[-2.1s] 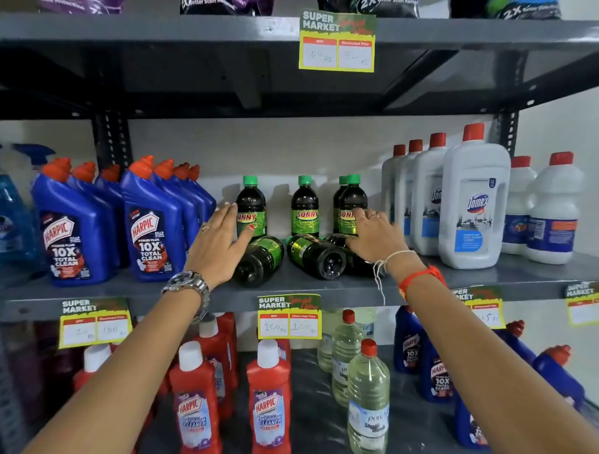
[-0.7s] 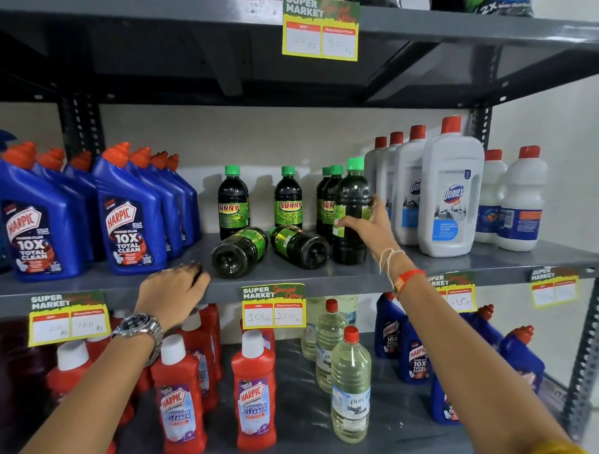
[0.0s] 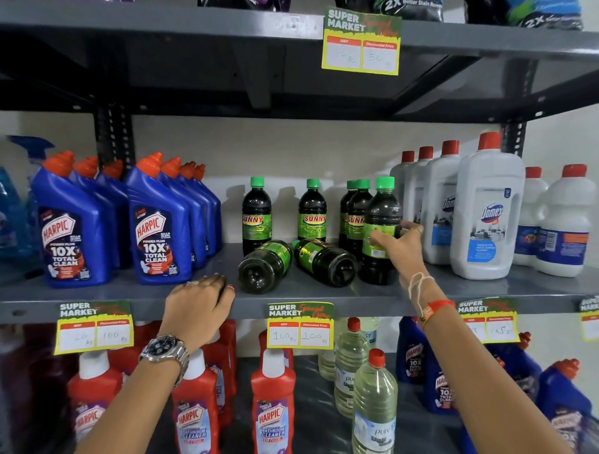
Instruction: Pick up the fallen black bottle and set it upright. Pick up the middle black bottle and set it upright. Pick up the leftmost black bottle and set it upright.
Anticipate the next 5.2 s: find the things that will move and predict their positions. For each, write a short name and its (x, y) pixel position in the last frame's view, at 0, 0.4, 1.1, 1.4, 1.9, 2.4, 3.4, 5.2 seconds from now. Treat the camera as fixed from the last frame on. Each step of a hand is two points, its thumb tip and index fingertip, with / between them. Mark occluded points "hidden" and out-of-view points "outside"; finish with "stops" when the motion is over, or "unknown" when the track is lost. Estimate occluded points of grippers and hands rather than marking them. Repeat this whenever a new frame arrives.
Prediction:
black Sunny bottle with green cap: (324, 261) (324, 261) (324, 261) (324, 261) (320, 262) (324, 254) (315, 233) (317, 233)
right hand: (362, 235)/(394, 224) (353, 242)/(397, 220) (362, 249)/(402, 228) (365, 249)/(395, 232) (296, 242)/(313, 213) (296, 248)/(323, 233) (291, 247)/(341, 209) unknown

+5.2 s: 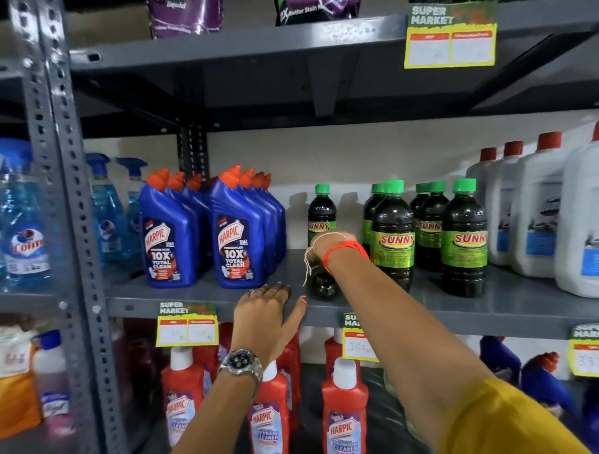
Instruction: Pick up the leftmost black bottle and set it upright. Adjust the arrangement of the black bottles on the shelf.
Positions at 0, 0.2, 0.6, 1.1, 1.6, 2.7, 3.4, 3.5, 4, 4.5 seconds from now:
black Sunny bottle with green cap: hidden (331, 274) (321, 227) (322, 239) stops
left hand: (303, 301)/(288, 297) (302, 301)/(289, 298) (302, 300)/(289, 296) (300, 300)/(288, 295) (301, 300)/(289, 295) (301, 300)/(289, 292) (329, 279)/(317, 256) (330, 278)/(316, 256) (328, 279)/(314, 257) (324, 291)/(286, 279)

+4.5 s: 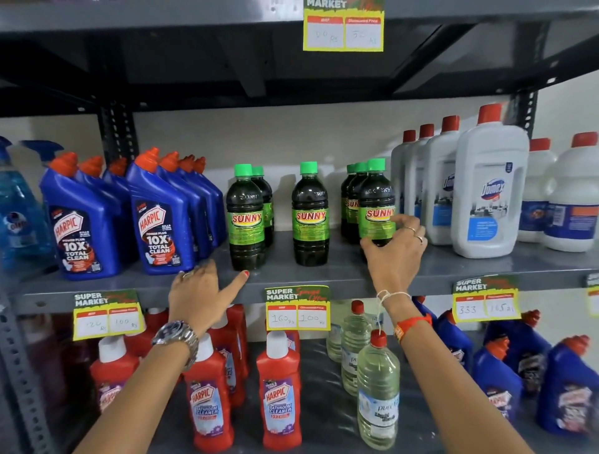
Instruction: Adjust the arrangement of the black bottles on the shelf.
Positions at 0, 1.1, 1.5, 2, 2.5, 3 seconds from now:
left hand: (247, 270)/(215, 262) (246, 281)/(218, 286) (245, 279)/(218, 282) (244, 278)/(219, 277) (243, 281)/(220, 290) (243, 279)/(220, 288)
right hand: (364, 238)/(394, 220) (348, 231)/(388, 204) (296, 248)/(332, 227) (303, 248)/(343, 223) (231, 251)/(267, 223) (231, 252)/(266, 226)

